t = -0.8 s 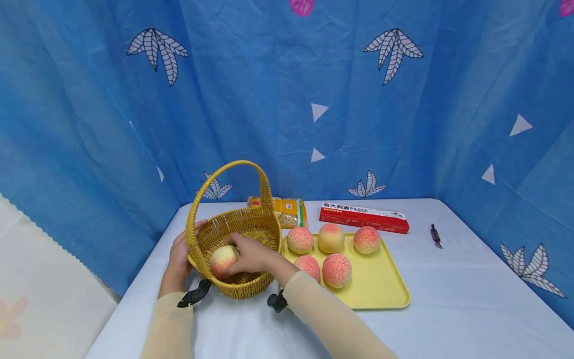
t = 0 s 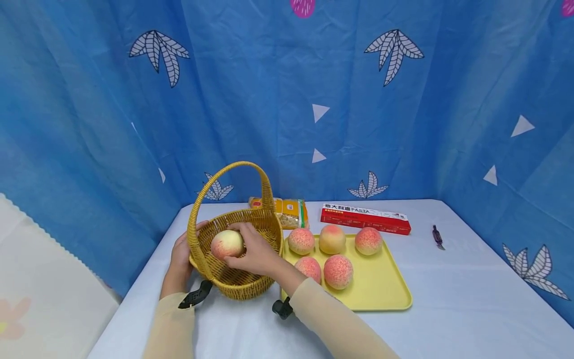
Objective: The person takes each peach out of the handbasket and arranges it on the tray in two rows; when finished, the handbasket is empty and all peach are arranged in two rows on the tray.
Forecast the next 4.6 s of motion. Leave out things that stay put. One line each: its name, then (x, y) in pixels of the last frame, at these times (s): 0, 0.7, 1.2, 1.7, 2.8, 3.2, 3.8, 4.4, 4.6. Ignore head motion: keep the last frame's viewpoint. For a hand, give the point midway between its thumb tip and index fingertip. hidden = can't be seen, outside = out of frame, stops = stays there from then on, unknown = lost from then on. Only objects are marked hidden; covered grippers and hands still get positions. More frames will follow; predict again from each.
pink and yellow peach: (227, 245) (234, 250) (241, 253) (249, 256) (295, 249) (322, 242) (356, 239) (374, 246) (376, 252)
right hand: (223, 246) (232, 250) (239, 253) (244, 257) (295, 250) (319, 242) (354, 238) (371, 243) (372, 249)

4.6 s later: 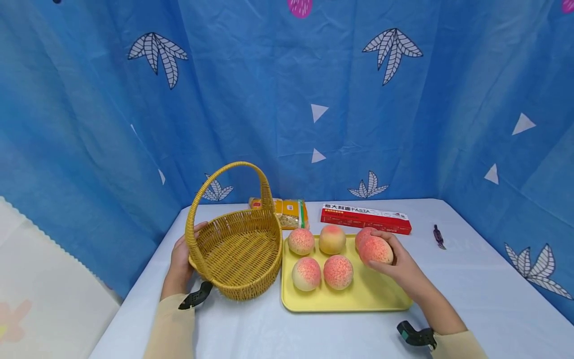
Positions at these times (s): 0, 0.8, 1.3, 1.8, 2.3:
pink and yellow peach: (376, 252) (375, 265) (374, 268) (376, 271) hidden
right hand: (371, 249) (370, 262) (369, 266) (369, 270) unknown

